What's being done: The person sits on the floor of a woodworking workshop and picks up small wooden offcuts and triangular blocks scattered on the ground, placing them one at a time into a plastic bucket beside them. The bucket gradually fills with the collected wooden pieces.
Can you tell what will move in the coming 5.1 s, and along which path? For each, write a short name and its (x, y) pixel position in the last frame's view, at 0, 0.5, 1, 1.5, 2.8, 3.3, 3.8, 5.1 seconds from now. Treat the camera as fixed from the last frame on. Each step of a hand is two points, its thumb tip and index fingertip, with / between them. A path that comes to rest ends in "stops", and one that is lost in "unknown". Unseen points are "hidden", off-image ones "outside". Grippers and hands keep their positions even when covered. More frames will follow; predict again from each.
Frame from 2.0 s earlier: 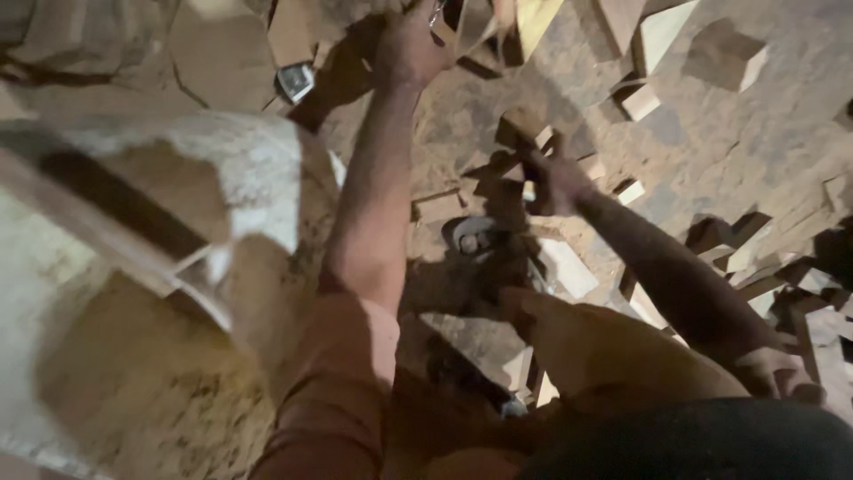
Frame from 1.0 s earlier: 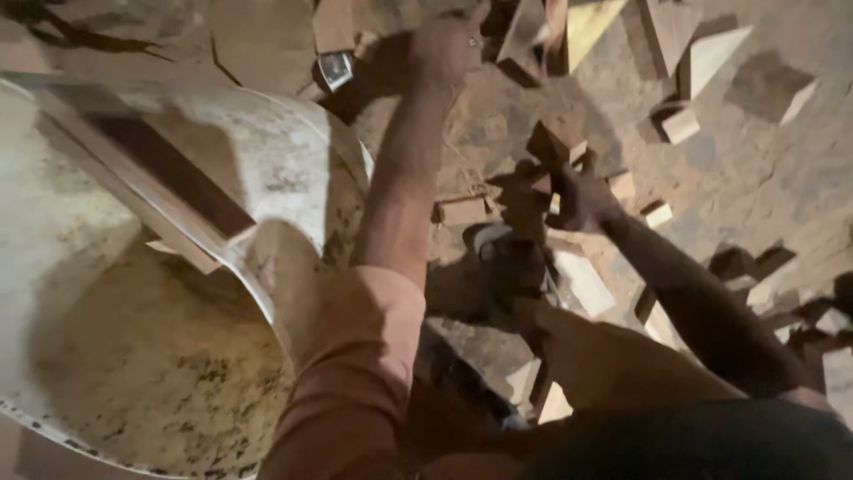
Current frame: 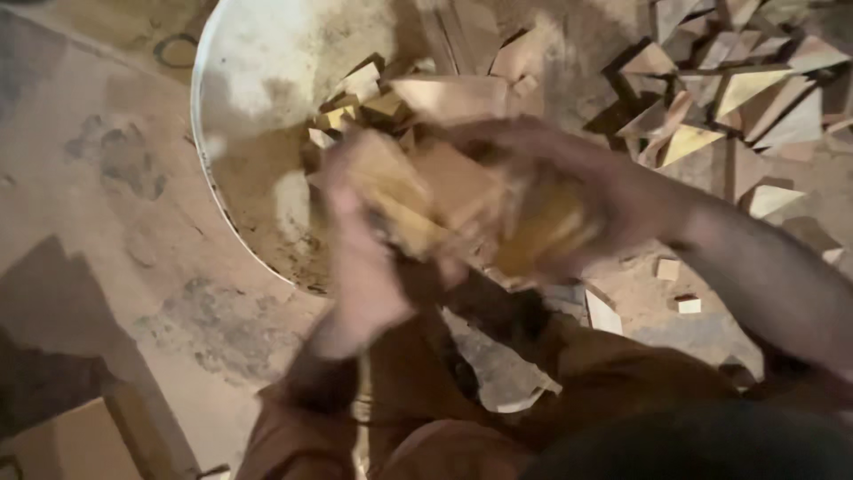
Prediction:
yellow triangular wood block: (689, 143) (689, 143) (689, 143) (694, 166) hidden hidden hidden hidden
bunch of wooden wedges: hidden hidden hidden (572, 209) (561, 218) (565, 216) (557, 207) (382, 126)
left hand: (449, 231)/(385, 160) (463, 347)/(483, 341) (505, 267)/(517, 257) (590, 234)/(579, 168) (554, 233)/(553, 166) (549, 222)/(564, 173) (552, 213)/(541, 179) (374, 205)/(351, 178)

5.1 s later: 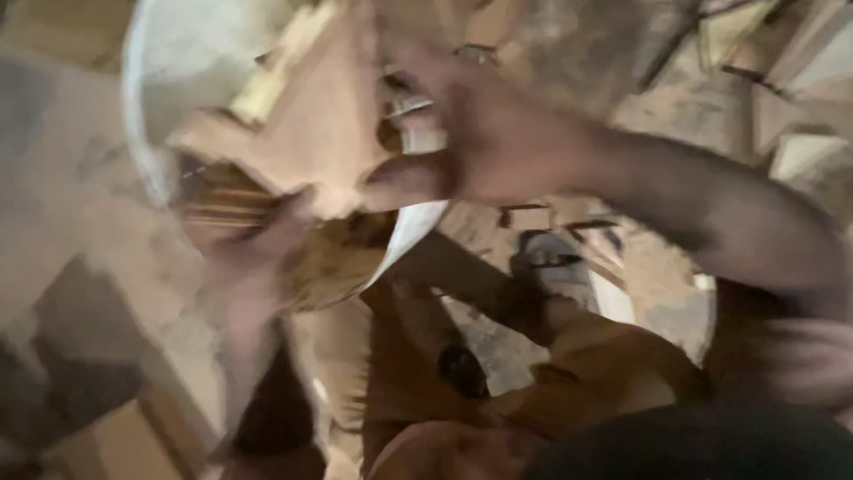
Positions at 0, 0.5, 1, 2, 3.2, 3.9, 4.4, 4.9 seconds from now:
bunch of mixed wooden offcuts: hidden hidden (785, 87) (608, 198) (605, 227) (615, 246) (391, 199) (346, 112)
left hand: (318, 210)/(291, 183) (312, 229)/(267, 192) (323, 252)/(287, 222) (610, 238)/(586, 166) (610, 226)/(600, 204) (605, 279)/(614, 240) (403, 252)/(399, 204) (419, 353)/(432, 341)

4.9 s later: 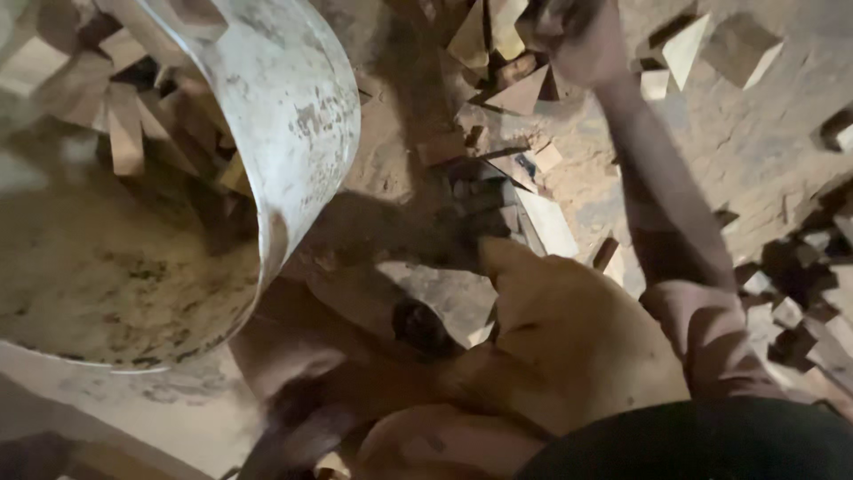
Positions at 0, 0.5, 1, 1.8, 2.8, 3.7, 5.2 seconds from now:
small yellowish wooden wedge: (469, 37) (469, 37) (456, 61) (457, 91) (455, 153) (446, 186) (450, 179)
handful of dark wooden offcuts: (522, 83) (513, 121) (545, 97) (552, 91) (526, 77) (472, 127) (494, 171)
left hand: (353, 355)/(365, 334) (495, 53)/(434, 13) (490, 66)/(442, 34) (457, 116)/(454, 59) (480, 185)/(474, 134) (469, 219)/(464, 173) (477, 211)/(477, 186)
right hand: (512, 64)/outside (481, 126)/(516, 84) (511, 149)/(512, 104) (509, 128)/(566, 44) (484, 106)/(532, 36) (486, 143)/(489, 86) (502, 191)/(499, 177)

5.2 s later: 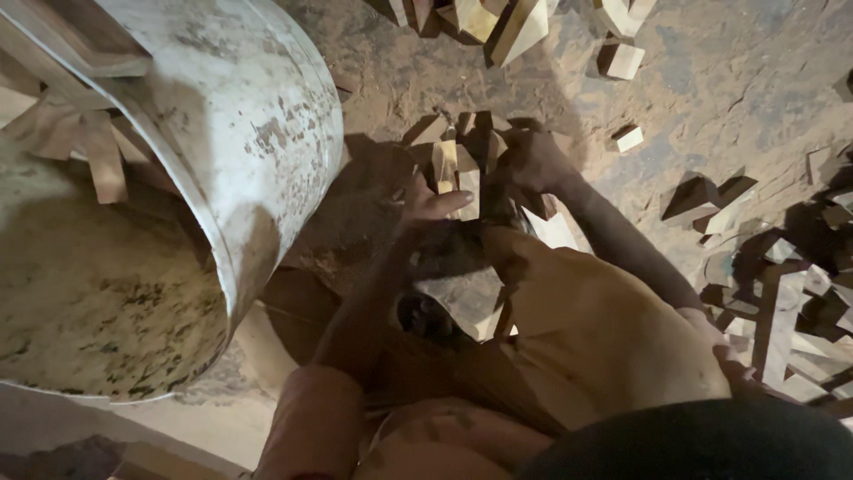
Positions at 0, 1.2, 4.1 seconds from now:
small yellowish wooden wedge: (444, 163) (126, 205) (126, 205)
bunch of pale wooden wedges: (621, 13) hidden (621, 111)
left hand: (472, 195)/(471, 169) (364, 314)/(355, 287) unknown

